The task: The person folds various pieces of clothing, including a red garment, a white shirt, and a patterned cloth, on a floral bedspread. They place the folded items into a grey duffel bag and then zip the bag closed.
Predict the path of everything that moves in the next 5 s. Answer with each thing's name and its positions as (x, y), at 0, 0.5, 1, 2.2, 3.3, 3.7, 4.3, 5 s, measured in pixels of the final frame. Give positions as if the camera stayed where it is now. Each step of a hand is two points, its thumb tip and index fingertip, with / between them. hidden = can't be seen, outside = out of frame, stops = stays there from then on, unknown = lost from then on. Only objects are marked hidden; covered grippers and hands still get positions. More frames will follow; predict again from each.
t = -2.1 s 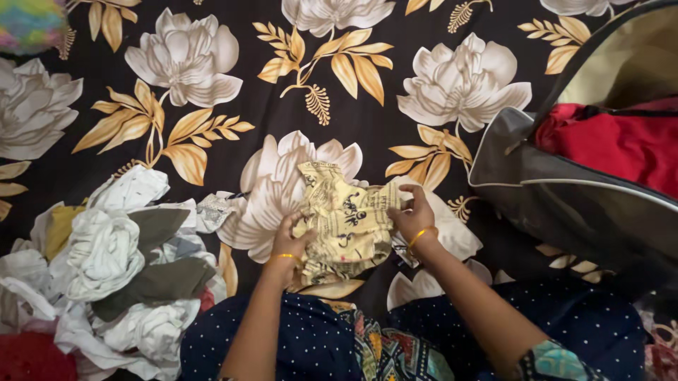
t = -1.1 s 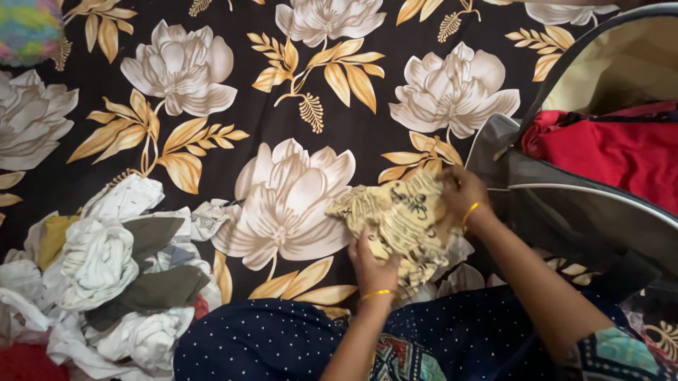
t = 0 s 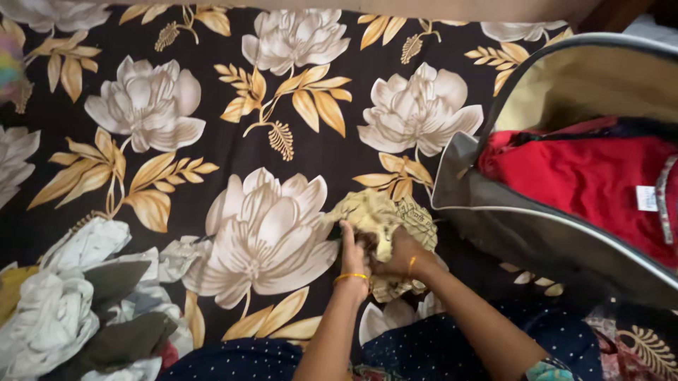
yellow printed garment: (387, 231) (461, 268) (549, 274) (356, 309) (436, 168) (447, 184) (431, 191) (443, 207)
grey duffel bag: (577, 190) (610, 195) (625, 203) (432, 200) (412, 216) (416, 222) stops
left hand: (344, 221)/(378, 228) (518, 139)/(472, 122) (534, 101)/(516, 89) (302, 108)/(282, 71) (392, 168)/(397, 123) (382, 172)/(397, 132) (386, 173)/(383, 137) (414, 171)/(407, 117)
right hand: (377, 264)/(399, 235) (446, 285)/(465, 270) (585, 306)/(604, 264) (387, 313)/(369, 268) (427, 213)/(422, 193) (431, 231)/(441, 189) (435, 270)/(389, 179) (418, 246)/(405, 169)

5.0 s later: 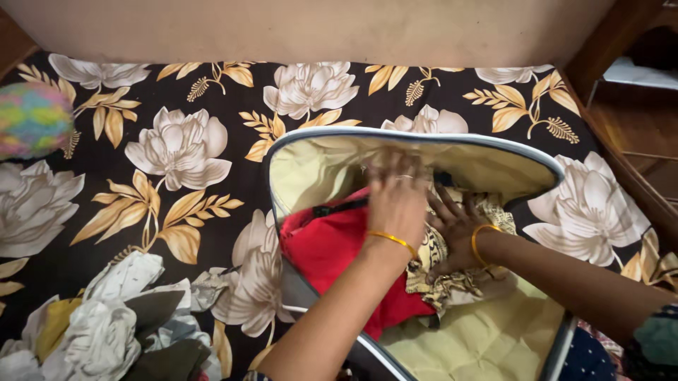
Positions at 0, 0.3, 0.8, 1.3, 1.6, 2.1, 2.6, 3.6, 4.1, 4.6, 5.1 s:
yellow printed garment: (453, 243) (454, 249) (458, 241) (447, 242) (445, 242) (452, 235) (454, 233) (438, 110) stops
grey duffel bag: (418, 256) (418, 256) (418, 256) (418, 256) (418, 256) (418, 256) (418, 256) (427, 235) (413, 131) (414, 116) (417, 121)
left hand: (426, 210)/(417, 162) (439, 282)/(433, 191) (429, 293)/(437, 195) (428, 288)/(436, 195) (401, 292)/(420, 197) (363, 294)/(380, 198) (365, 272)/(371, 205) (390, 301)/(391, 294) (368, 150)/(369, 151) (382, 132)/(384, 128) (319, 212)/(318, 187)
right hand: (433, 281)/(418, 207) (447, 282)/(425, 209) (472, 308)/(439, 219) (464, 302)/(438, 218) (469, 303)/(434, 220) (463, 293)/(413, 215) (473, 288)/(427, 212) (459, 115)/(467, 107) (461, 19)/(475, 18) (466, 60)/(464, 41) (434, 176)/(411, 161)

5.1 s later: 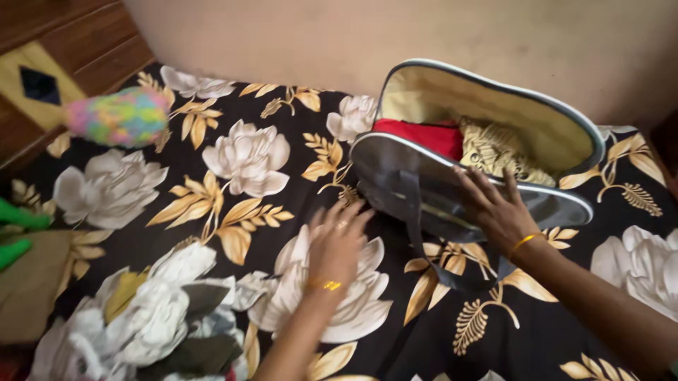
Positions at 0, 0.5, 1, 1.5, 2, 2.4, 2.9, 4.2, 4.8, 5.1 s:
off-white tank top: (154, 317) (166, 301) (322, 270) (360, 298) (357, 247) (385, 253) (411, 246) (363, 317) (359, 324) (367, 310)
left hand: (361, 236)/(365, 212) (195, 323)/(161, 295) (305, 254)/(304, 253) (351, 249)/(362, 239) (304, 176)/(318, 176) (385, 197)/(375, 160) (409, 229)/(403, 206) (301, 325)/(299, 316) (287, 339)/(278, 345) (302, 267)/(300, 270)
right hand: (481, 221)/(459, 203) (457, 324)/(436, 283) (403, 321)/(404, 286) (406, 267)/(405, 273) (436, 197)/(429, 193) (385, 190)/(380, 177) (411, 187)/(400, 184) (502, 375)/(485, 363) (502, 378)/(490, 367) (490, 366)/(497, 363)

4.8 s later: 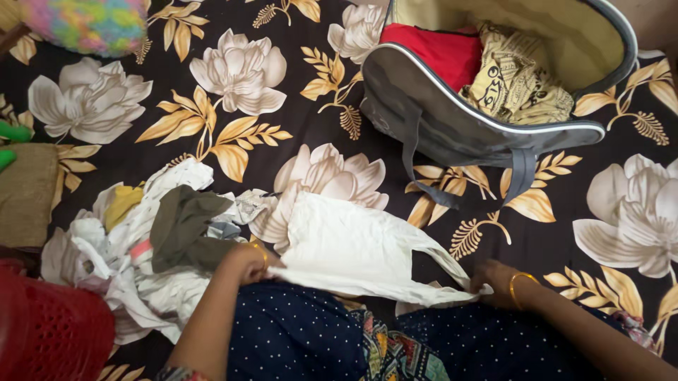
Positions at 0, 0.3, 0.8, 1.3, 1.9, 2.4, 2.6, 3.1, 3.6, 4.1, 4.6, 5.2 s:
off-white tank top: (355, 249) (363, 237) (363, 230) (326, 223) (377, 226) (372, 234) (390, 260) stops
white tank top: (175, 294) (175, 294) (175, 294) (175, 294) (192, 301) (246, 246) (329, 192) (378, 220) (385, 207) (368, 194) (392, 176) (378, 199)
left hand: (283, 265)/(275, 269) (297, 199)/(295, 202) (395, 289)/(377, 229) (312, 230)/(286, 225) (217, 278)/(196, 262) (226, 222)/(223, 209) (302, 178)/(301, 167) (383, 196)/(376, 165) (364, 169)/(368, 148) (340, 185)/(337, 170) (328, 195)/(322, 172) (299, 237)/(298, 218)
right hand: (483, 299)/(473, 290) (472, 290)/(479, 288) (444, 246)/(444, 250) (376, 225)/(380, 224) (420, 230)/(419, 207) (382, 233)/(378, 210) (363, 212)/(353, 180) (386, 199)/(384, 178) (414, 194)/(414, 166) (423, 138)/(410, 136) (456, 89)/(448, 94) (502, 211)/(475, 202)

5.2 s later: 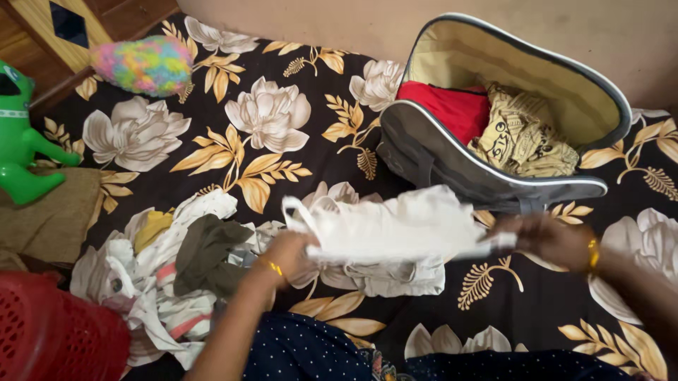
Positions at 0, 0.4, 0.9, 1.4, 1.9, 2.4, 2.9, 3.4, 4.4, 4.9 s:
off-white tank top: (403, 279) (403, 279) (403, 279) (403, 279) (403, 279) (403, 279) (403, 279) (409, 282) (443, 291) (436, 296)
white tank top: (392, 228) (394, 291) (397, 283) (392, 259) (389, 260) (406, 258) (369, 211) (395, 249) (429, 253) (439, 268)
left hand: (315, 261)/(315, 242) (320, 300)/(320, 295) (281, 274)/(277, 280) (327, 252)/(316, 243) (388, 279)/(394, 288) (398, 256)/(391, 236) (351, 204)/(330, 172) (367, 268)/(370, 248) (355, 274)/(346, 258) (215, 262)/(183, 247)
right hand: (510, 246)/(485, 237) (492, 350)/(477, 341) (489, 337)/(480, 331) (474, 278)/(478, 288) (472, 298)/(471, 299) (438, 271)/(443, 233) (379, 206)/(385, 200) (442, 256)/(456, 245) (470, 270)/(482, 253) (476, 269)/(489, 254)

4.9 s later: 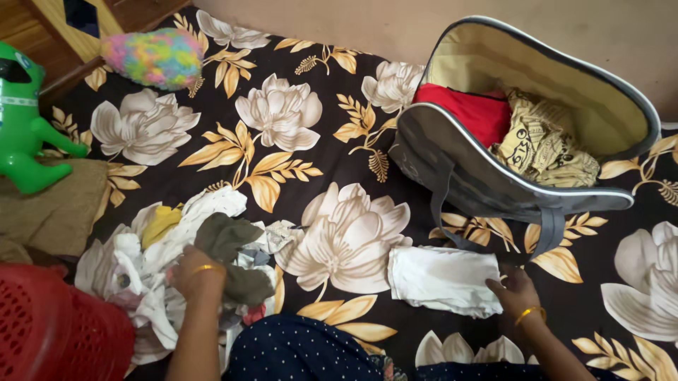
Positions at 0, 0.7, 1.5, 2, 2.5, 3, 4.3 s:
olive green shorts: (231, 257) (416, 252) (430, 253) (443, 249) (430, 235) (437, 256) (426, 231)
left hand: (223, 263)/(191, 247) (421, 211)/(406, 208) (444, 195)/(436, 177) (395, 227)/(410, 222) (424, 216)/(422, 181) (420, 224)/(445, 203) (392, 193)/(379, 161)
right hand: (487, 282)/(500, 267) (420, 223)/(426, 194) (446, 217)/(445, 187) (485, 183)/(488, 180) (438, 242)/(428, 232) (444, 247)/(422, 248) (494, 231)/(483, 221)

